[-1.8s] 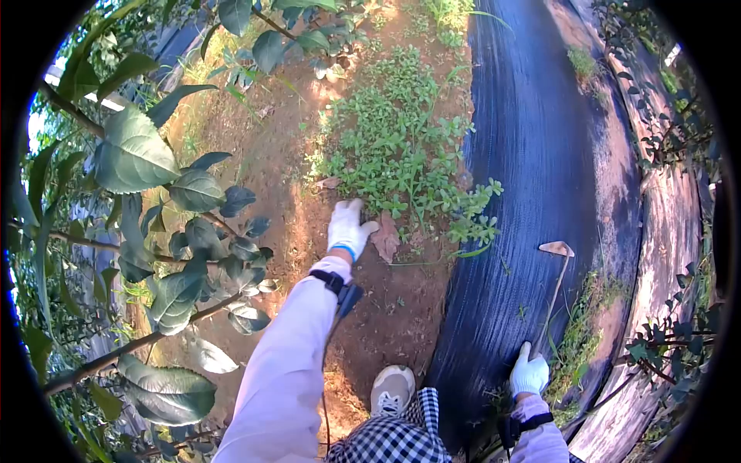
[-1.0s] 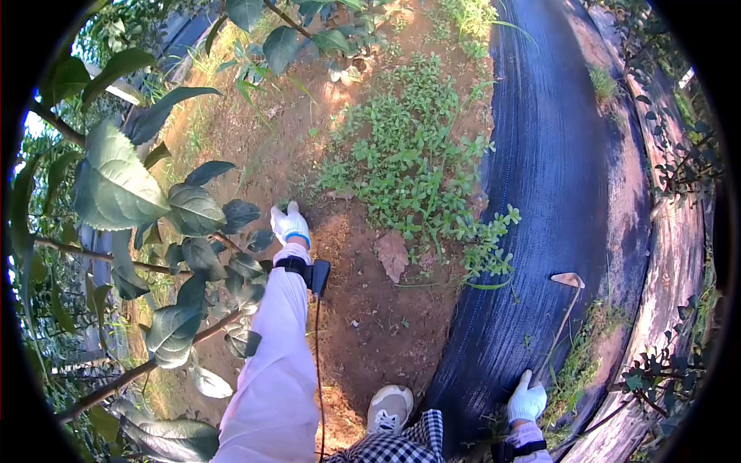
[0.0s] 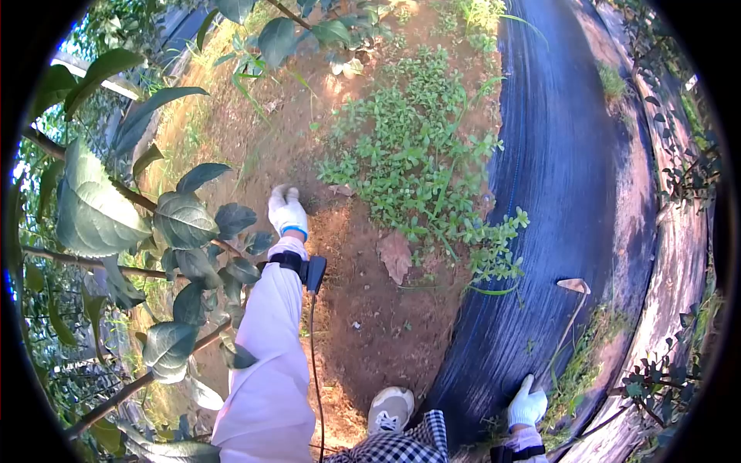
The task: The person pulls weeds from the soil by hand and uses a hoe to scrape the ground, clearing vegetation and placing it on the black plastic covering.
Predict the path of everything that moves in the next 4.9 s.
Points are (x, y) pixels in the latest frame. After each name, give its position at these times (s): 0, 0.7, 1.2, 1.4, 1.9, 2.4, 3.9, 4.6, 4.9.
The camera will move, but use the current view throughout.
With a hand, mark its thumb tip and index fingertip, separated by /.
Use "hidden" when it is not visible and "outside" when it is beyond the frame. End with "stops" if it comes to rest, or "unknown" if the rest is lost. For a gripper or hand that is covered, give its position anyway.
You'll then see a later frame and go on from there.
bunch of weeds with grass blades: (285, 191) (335, 169) (325, 157) (325, 153) (321, 152) (323, 129) (331, 118) (376, 135) (327, 144)
left hand: (293, 190)/(288, 186) (351, 186)/(343, 169) (336, 162)/(324, 151) (331, 162)/(326, 155) (333, 161)/(331, 159) (339, 149)/(320, 136) (341, 144)/(332, 134) (371, 167)/(368, 147) (341, 167)/(337, 157)

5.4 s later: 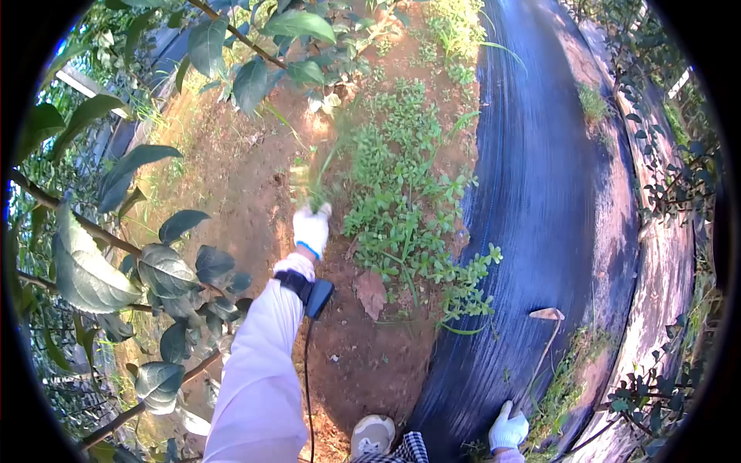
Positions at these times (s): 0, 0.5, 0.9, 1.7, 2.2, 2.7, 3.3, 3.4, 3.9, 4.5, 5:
bunch of weeds with grass blades: (315, 183) (363, 163) (368, 188) (379, 179) (378, 192) (327, 186) (322, 181) (324, 208) (300, 220) (388, 238) (400, 274)
dry brown leaf: (370, 293) (370, 293) (370, 293) (370, 293) (370, 293) (370, 293) (370, 293) (370, 293) (370, 293) (370, 293) (385, 336)
left hand: (324, 207)/(322, 202) (355, 187)/(351, 178) (369, 241)/(360, 216) (378, 222)/(377, 204) (381, 252)/(379, 223) (340, 205)/(336, 193) (338, 202)/(337, 193) (338, 239)/(331, 226) (321, 242)/(318, 231) (384, 285)/(385, 255) (403, 323)/(397, 284)

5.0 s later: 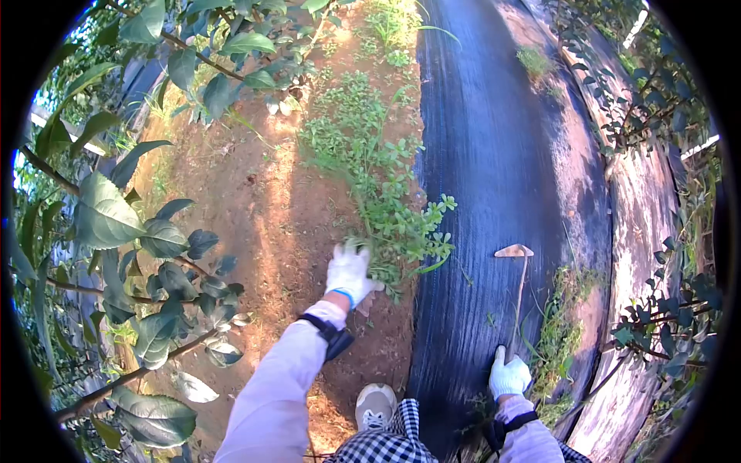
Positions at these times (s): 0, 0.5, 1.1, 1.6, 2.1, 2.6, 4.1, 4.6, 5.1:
small hand hoe: (520, 295) (519, 298) (552, 294) (525, 280) stops
bunch of weeds with grass blades: (373, 245) (486, 227) (568, 297) stops
dry brown leaf: (365, 300) (490, 306) hidden hidden hidden hidden hidden hidden hidden
leafy green weed clump: (423, 231) (423, 231) (423, 231) (421, 233) (440, 237) (348, 213) (400, 190) (305, 196) (416, 198)
left hand: (378, 283)/(366, 247) (501, 266)/(488, 248) (363, 293)/(360, 272) (384, 245)/(381, 233) (420, 251)/(423, 230) (363, 237)/(371, 238) (379, 212)/(381, 192) (327, 209)/(326, 205) (406, 216)/(399, 210)
right hand: (502, 348)/(507, 365) (502, 348)/(506, 365) (503, 340)/(496, 356) (496, 328)/(489, 346) stops

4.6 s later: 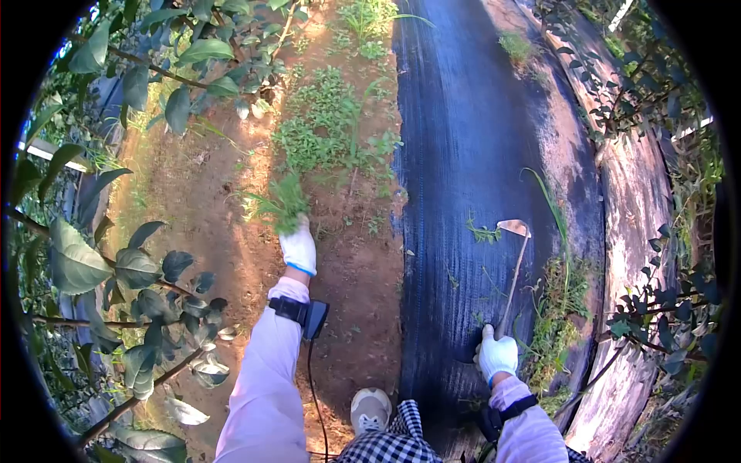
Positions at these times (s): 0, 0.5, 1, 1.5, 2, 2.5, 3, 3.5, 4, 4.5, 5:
small hand hoe: (515, 277) (515, 276) (515, 276) (529, 275) (616, 224) (669, 232) (598, 142) (520, 39) (469, 71) stops
leafy green weed clump: (281, 203) (397, 195) (565, 254) stops
small leafy weed sprig: hidden hidden (387, 159) (387, 159) (387, 159) (387, 159) (387, 159) (387, 159) (387, 159) (387, 159) (399, 180)
left hand: (304, 215)/(303, 210) (387, 217)/(379, 211) (342, 230)/(325, 208) (341, 226)/(337, 216) (366, 226)/(366, 218) (370, 228)/(367, 221) (360, 167)/(360, 165) (495, 21)/(464, 27) (380, 175)/(370, 166) (370, 172)/(366, 169) (385, 184)/(380, 178)
right hand: (487, 327)/(482, 345) (488, 326)/(482, 345) (487, 327)/(482, 345) (506, 328)/(500, 347) (608, 304)/(606, 327) (678, 321)/(677, 349) (606, 205)/(613, 231) (525, 82)/(533, 102) (477, 102)/(487, 120) stops

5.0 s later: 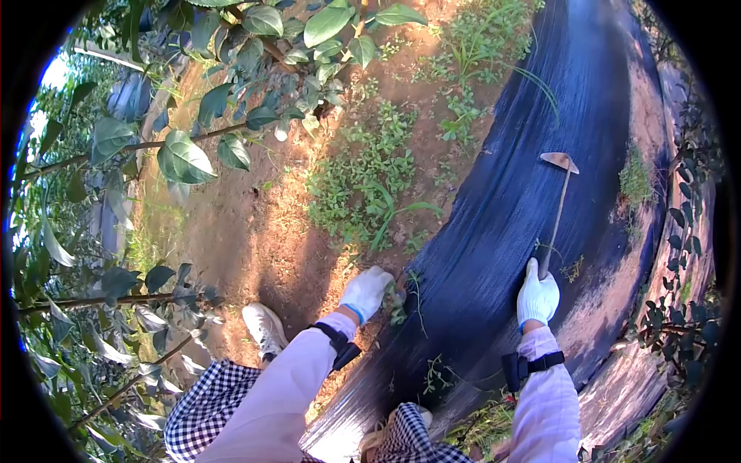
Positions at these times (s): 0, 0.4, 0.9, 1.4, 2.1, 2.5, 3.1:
small leafy weed sprig: (395, 301) (444, 253) (298, 170) (311, 146) (285, 167) (314, 190) (328, 197)
left hand: (388, 286)/(389, 274) (420, 252)/(423, 239) (300, 183)/(301, 174) (320, 155)/(319, 145) (284, 186)/(280, 180) (320, 229)/(322, 205) (339, 229)/(340, 210)

